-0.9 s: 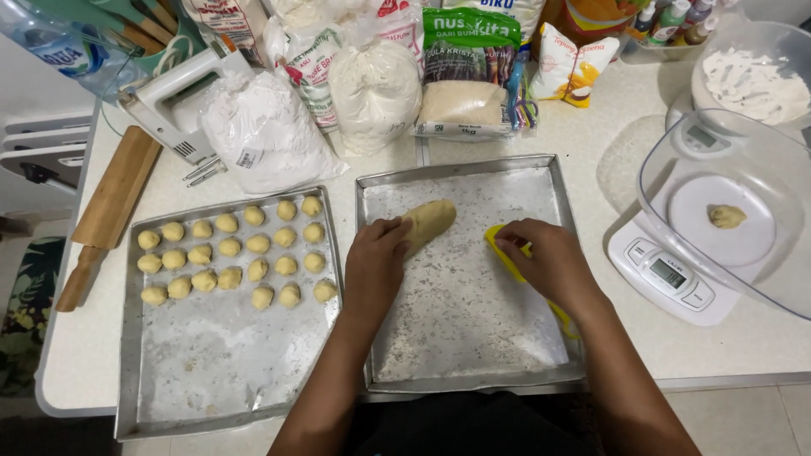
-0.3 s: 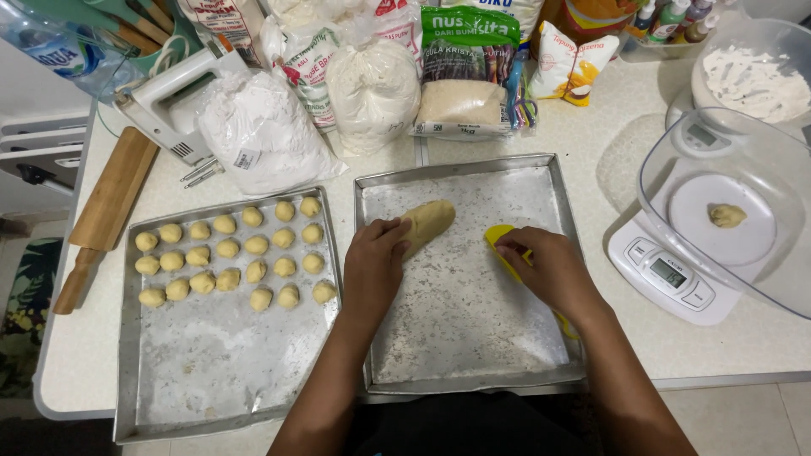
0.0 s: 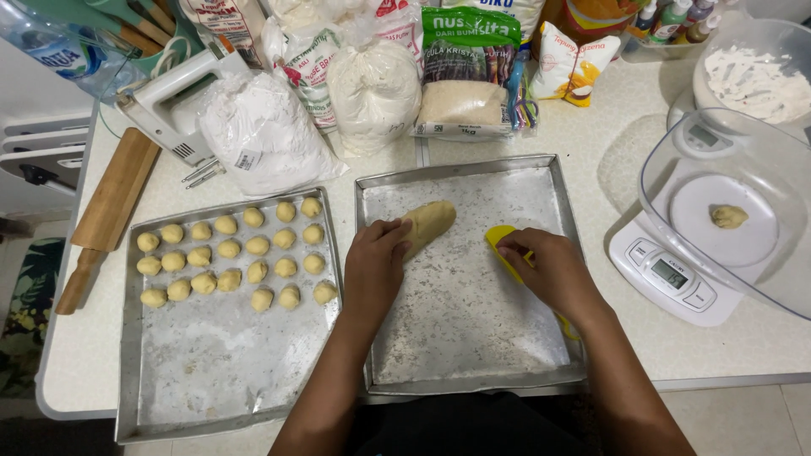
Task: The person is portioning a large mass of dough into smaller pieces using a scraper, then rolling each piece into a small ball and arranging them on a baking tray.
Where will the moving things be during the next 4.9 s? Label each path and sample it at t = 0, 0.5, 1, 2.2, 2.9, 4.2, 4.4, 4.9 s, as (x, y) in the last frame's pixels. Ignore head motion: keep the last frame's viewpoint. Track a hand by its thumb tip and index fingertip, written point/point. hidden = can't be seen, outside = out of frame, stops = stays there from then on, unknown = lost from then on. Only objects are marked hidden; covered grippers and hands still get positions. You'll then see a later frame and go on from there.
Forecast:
small dough piece: (727, 217) (727, 217) (618, 201) (475, 263) (478, 256) (478, 251) (480, 256) (490, 260)
left hand: (406, 242)/(410, 225) (404, 242)/(409, 220) (455, 256)/(454, 236) (470, 254)/(463, 256) (472, 258)/(462, 259) (467, 249)/(468, 242) (470, 252)/(467, 245) (479, 250)/(483, 239)
right hand: (504, 253)/(498, 245) (712, 181)/(729, 167) (613, 211)/(611, 195) (486, 257)/(479, 241) (476, 262)/(477, 237) (470, 267)/(484, 231) (476, 265)/(478, 237) (498, 256)/(490, 239)

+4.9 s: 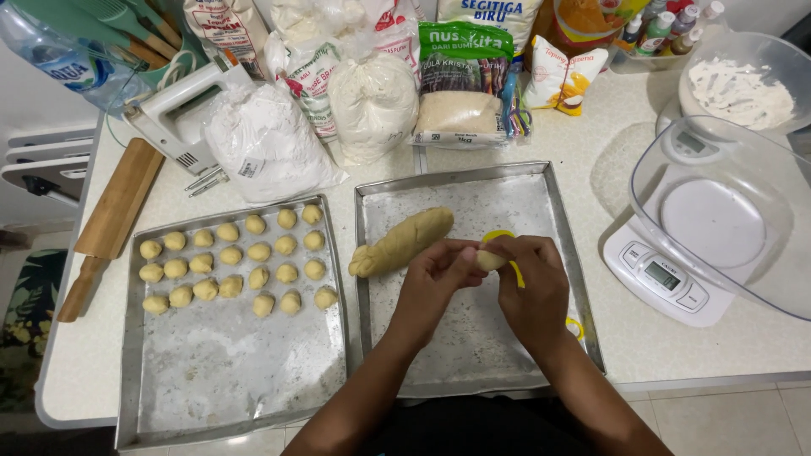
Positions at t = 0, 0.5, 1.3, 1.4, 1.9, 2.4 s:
small dough piece: (489, 260) (481, 263) (482, 248) (483, 249) (476, 243) (476, 247)
right hand: (496, 258)/(489, 241) (489, 248)/(485, 243) (487, 249)/(481, 236) (487, 248)/(482, 236) (479, 250)/(491, 220) (480, 244)/(482, 232)

